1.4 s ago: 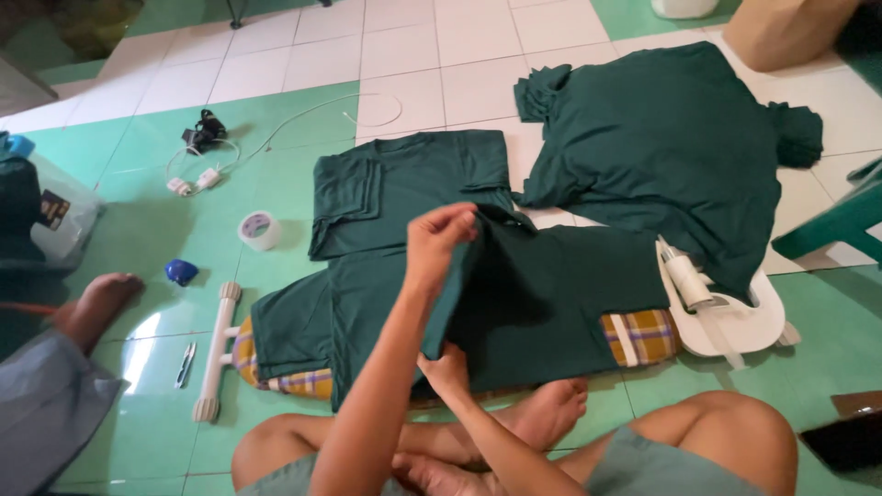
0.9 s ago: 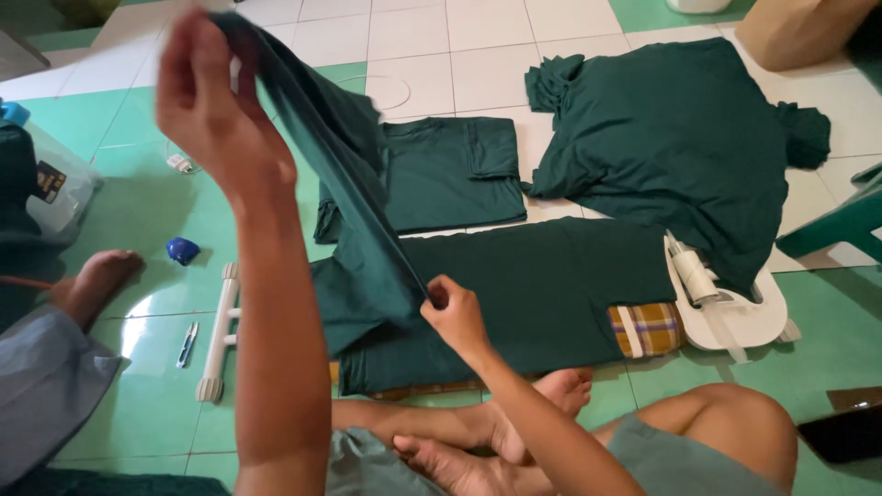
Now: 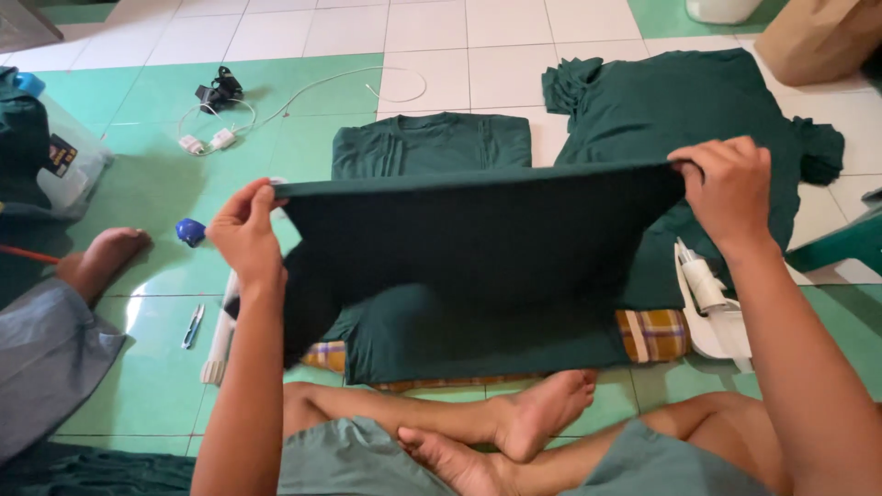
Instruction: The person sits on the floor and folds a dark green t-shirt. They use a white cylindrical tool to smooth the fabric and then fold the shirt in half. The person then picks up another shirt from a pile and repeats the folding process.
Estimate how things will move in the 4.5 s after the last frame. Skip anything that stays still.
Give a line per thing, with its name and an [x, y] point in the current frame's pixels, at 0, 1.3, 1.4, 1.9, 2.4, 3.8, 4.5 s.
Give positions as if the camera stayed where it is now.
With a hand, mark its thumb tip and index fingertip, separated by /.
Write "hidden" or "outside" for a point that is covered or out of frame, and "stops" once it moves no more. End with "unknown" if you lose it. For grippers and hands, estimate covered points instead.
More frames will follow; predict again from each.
dark green t-shirt: [475, 234] [471, 296] [472, 296] [471, 298] [451, 296] stops
left hand: [267, 186]/[266, 180] [328, 377]/[331, 369] [332, 384]/[333, 377] [329, 353]/[317, 361] [337, 276]/[327, 293] [301, 272]/[310, 281] [270, 278]/[244, 266]
right hand: [684, 165]/[670, 163] [628, 346]/[621, 344] [631, 345]/[623, 343] [608, 349]/[613, 352] [566, 314]/[566, 300] stops

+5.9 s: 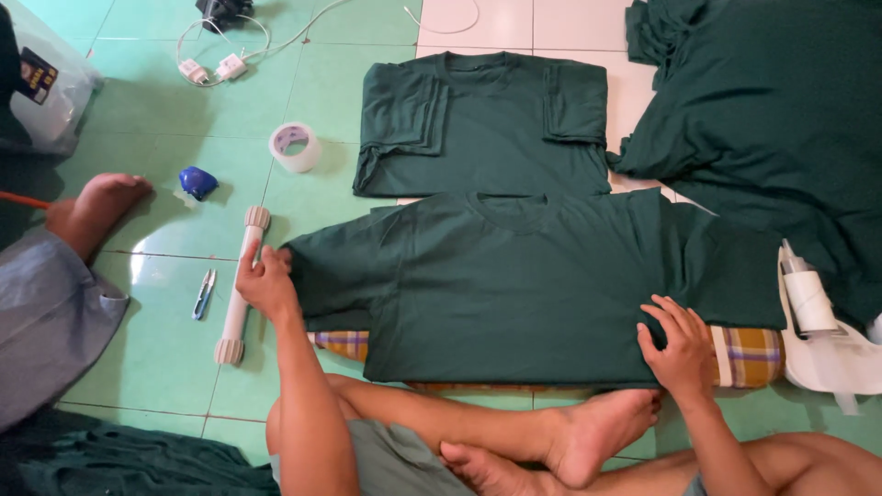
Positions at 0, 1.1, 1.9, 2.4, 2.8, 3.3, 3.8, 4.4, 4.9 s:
dark green t-shirt: [521, 292] [525, 295] [531, 296] [529, 292] [523, 299] [525, 301] [534, 304] stops
left hand: [266, 250]/[258, 239] [283, 281]/[271, 280] [410, 276]/[369, 247] [423, 289]/[368, 241] [421, 289]/[365, 240] [420, 290]/[366, 240] [421, 298]/[370, 253] [413, 367]/[415, 371] [389, 380]/[400, 377]
right hand: [644, 323]/[644, 307] [660, 319]/[664, 309] [700, 294]/[733, 275] [715, 237]/[717, 234] [783, 274]/[774, 275] [785, 292]/[817, 278] [693, 361]/[705, 368] [694, 371]/[712, 387] [701, 386]/[726, 404]

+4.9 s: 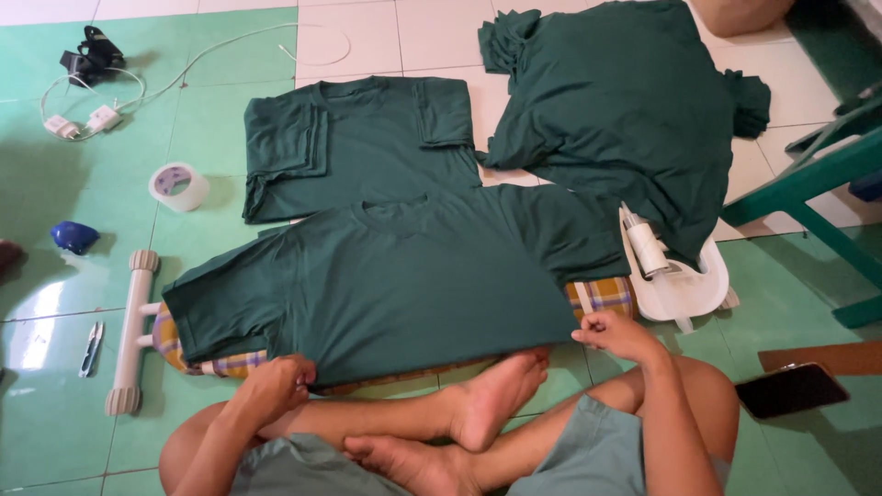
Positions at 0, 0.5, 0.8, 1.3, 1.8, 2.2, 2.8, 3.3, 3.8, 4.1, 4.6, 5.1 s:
left hand: [294, 388]/[306, 384] [357, 327]/[346, 308] [352, 309]/[331, 273] [345, 307]/[329, 273] [343, 306]/[328, 273] [344, 309]/[328, 275] [345, 310]/[328, 276] [344, 305]/[323, 275] [297, 274]/[270, 251] [250, 269]/[219, 253] [263, 301]/[209, 267] [340, 315]/[311, 281]
right hand: [571, 333]/[592, 344] [580, 301]/[591, 310] [613, 252]/[623, 248] [642, 267]/[643, 260] [591, 196]/[598, 201] [569, 193]/[576, 187] [562, 272]/[571, 215] [460, 271]/[463, 226] [455, 275]/[458, 239] [453, 275]/[458, 241] [450, 274]/[456, 240] [466, 269]/[481, 233]

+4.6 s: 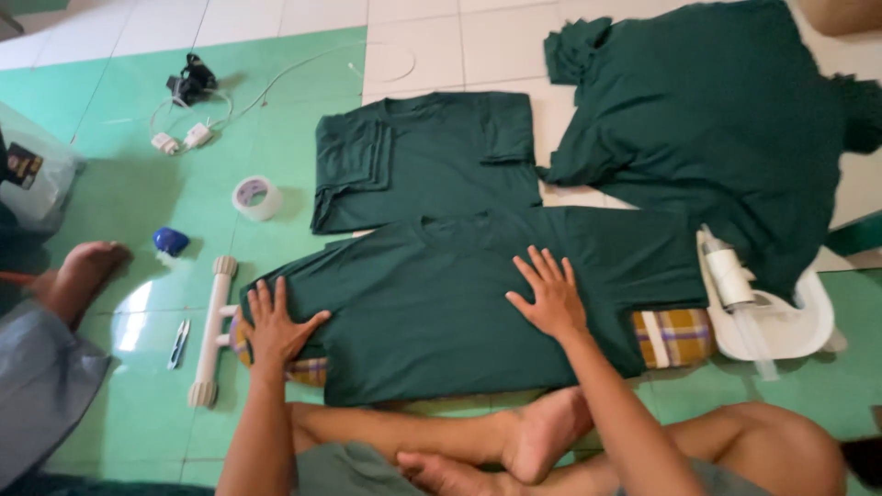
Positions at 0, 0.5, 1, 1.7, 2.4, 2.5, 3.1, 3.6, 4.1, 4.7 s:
white lint roller: [728, 277] [728, 277] [728, 277] [728, 277] [728, 277] [728, 277] [727, 268] [642, 271] [614, 267] [760, 272]
left hand: [327, 312]/[281, 278] [397, 330]/[371, 295] [370, 286]/[336, 276] [375, 285]/[343, 259] [372, 283]/[342, 260] [373, 284]/[343, 263] [381, 321]/[359, 293] [377, 357]/[361, 336] [378, 359]/[366, 342] [378, 360]/[364, 344]
right hand: [508, 295]/[515, 260] [524, 290]/[542, 254] [547, 285]/[564, 249] [536, 239]/[549, 210] [650, 279]/[663, 253] [692, 285]/[702, 252] [748, 309]/[742, 307] [637, 327]/[641, 312] [620, 321]/[627, 300] [695, 307]/[727, 313]

